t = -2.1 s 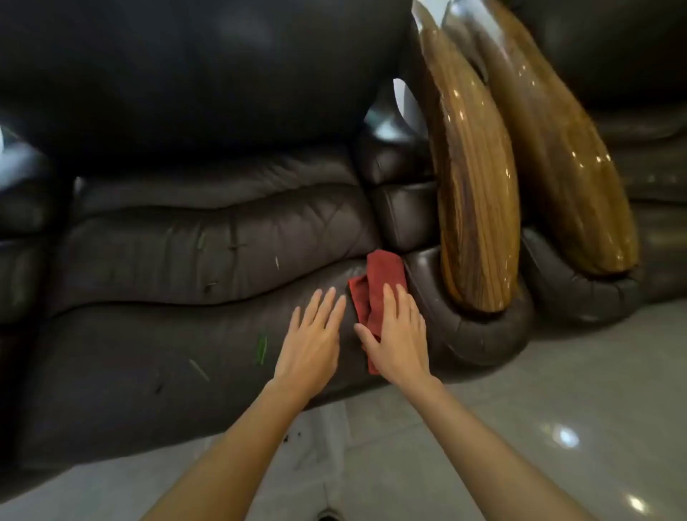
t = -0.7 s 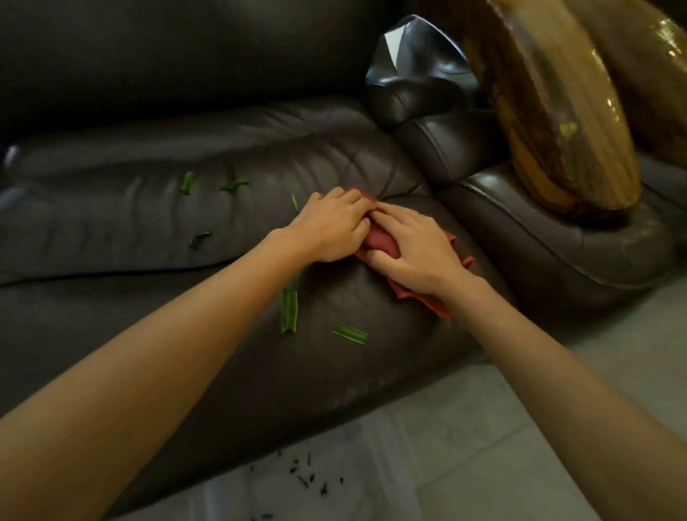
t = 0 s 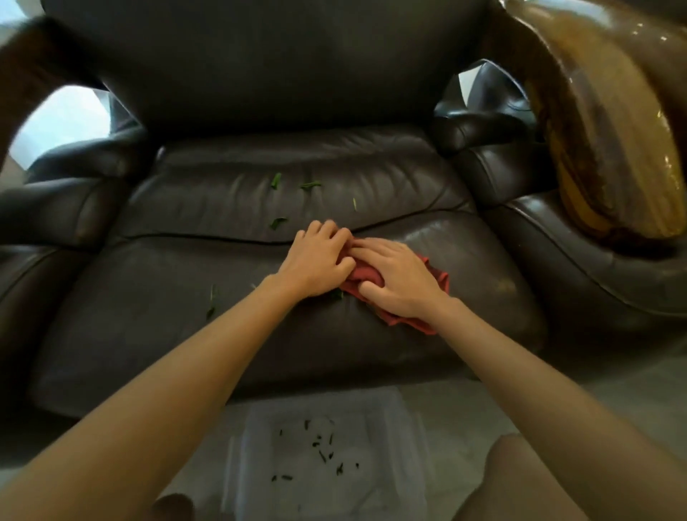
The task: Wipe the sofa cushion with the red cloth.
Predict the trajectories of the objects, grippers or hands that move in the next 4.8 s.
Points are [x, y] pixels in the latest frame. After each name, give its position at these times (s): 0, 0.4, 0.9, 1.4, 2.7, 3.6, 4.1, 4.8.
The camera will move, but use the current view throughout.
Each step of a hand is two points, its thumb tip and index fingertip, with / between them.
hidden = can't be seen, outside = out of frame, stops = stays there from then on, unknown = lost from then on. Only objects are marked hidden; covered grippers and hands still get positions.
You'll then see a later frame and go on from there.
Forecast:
red cloth: [381, 284] [376, 287] [367, 323] [358, 314] [343, 355] [358, 311] [364, 353] [361, 319]
left hand: [350, 257]/[346, 241] [345, 265]/[344, 231] [342, 298]/[343, 261] [342, 302]/[344, 261] [330, 372]/[327, 322] [341, 323]/[332, 315] [340, 368]/[328, 356] [338, 337]/[334, 318]
right hand: [358, 280]/[347, 247] [354, 284]/[343, 252] [344, 323]/[335, 280] [349, 339]/[346, 285] [370, 365]/[336, 327] [374, 321]/[361, 298] [377, 366]/[362, 345] [379, 333]/[365, 305]

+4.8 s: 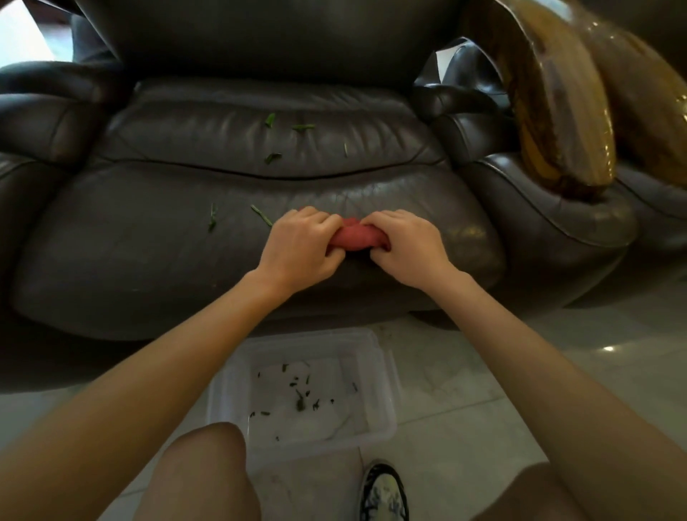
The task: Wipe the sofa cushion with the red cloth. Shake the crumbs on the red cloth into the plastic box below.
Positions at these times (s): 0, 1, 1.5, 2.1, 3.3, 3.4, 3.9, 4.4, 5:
red cloth: [357, 235] [362, 227] [358, 235] [339, 280] [299, 215] [292, 215] [230, 215] [259, 270] [276, 299]
left hand: [338, 248]/[333, 234] [330, 234]/[336, 212] [329, 241]/[335, 219] [322, 276]/[329, 253] [171, 203]/[169, 185] [170, 203]/[165, 182] [143, 203]/[128, 174] [145, 208]/[164, 199] [149, 205]/[168, 202]
right hand: [372, 249]/[361, 225] [373, 240]/[360, 221] [367, 248]/[359, 226] [331, 294]/[341, 264] [265, 204]/[254, 170] [240, 199]/[242, 167] [207, 210]/[174, 210] [244, 272]/[214, 278] [274, 273]/[248, 277]

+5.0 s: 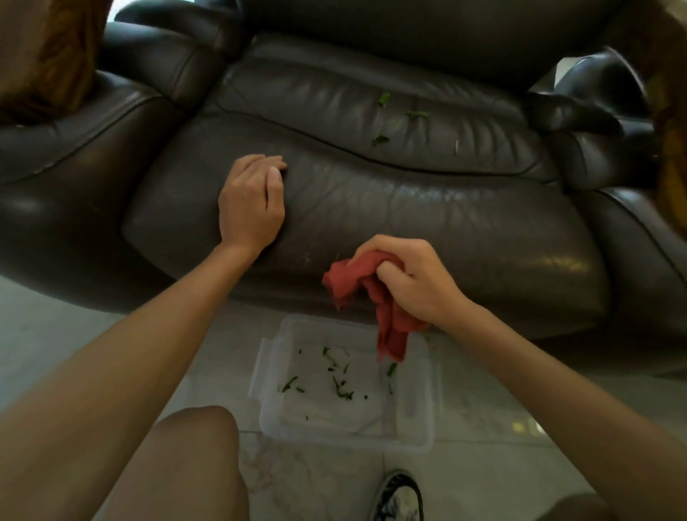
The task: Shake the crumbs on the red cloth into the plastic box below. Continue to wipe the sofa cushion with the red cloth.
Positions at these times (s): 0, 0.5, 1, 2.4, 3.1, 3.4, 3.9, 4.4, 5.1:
red cloth: [378, 292] [471, 226] [503, 179] [391, 160] [399, 131] [401, 131] [378, 145] [402, 162] [361, 150]
left hand: [269, 166]/[280, 166] [285, 174]/[283, 169] [415, 178]/[408, 151] [342, 109]/[349, 121] [347, 113]/[350, 115] [336, 111]/[333, 105] [356, 109]/[343, 82] [378, 141]/[377, 143] [342, 158]/[337, 143]
right hand: [382, 265]/[355, 262] [455, 206]/[487, 177] [522, 146]/[531, 150] [376, 122]/[372, 122] [411, 142]/[401, 118] [418, 124]/[401, 102] [384, 144]/[366, 133] [409, 153]/[386, 144] [387, 155]/[360, 144]

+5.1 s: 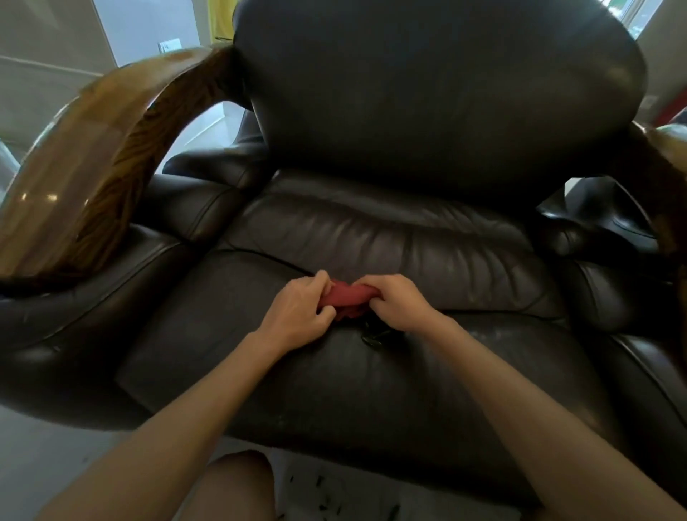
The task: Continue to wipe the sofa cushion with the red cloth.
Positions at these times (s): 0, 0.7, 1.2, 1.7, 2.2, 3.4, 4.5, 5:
red cloth: [348, 298] [331, 279] [342, 285] [344, 299] [354, 279] [381, 322] [374, 442] [374, 334]
left hand: [329, 308]/[323, 295] [302, 278]/[300, 265] [336, 307]/[337, 272] [333, 310]/[327, 304] [329, 291]/[344, 267] [353, 330]/[376, 302] [359, 450]/[365, 415] [341, 344]/[360, 313]
right hand: [374, 301]/[350, 288] [355, 274]/[333, 255] [360, 303]/[335, 274] [361, 306]/[347, 297] [373, 285]/[352, 267] [410, 341]/[385, 311] [403, 456]/[383, 429] [402, 364]/[380, 326]

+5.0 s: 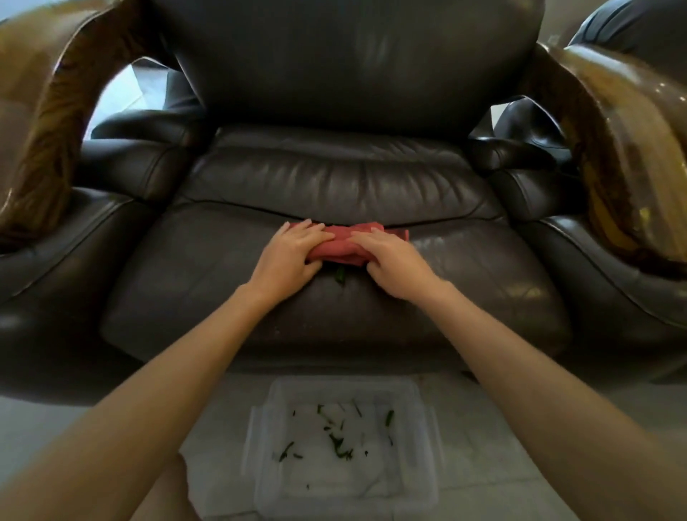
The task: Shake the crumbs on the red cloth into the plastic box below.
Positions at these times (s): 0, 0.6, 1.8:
red cloth: [346, 244] [352, 332] [360, 441]
left hand: [317, 259]/[329, 229] [344, 354]/[346, 327] [331, 422]/[329, 418]
right hand: [374, 263]/[349, 236] [386, 356]/[368, 337] [382, 427]/[380, 416]

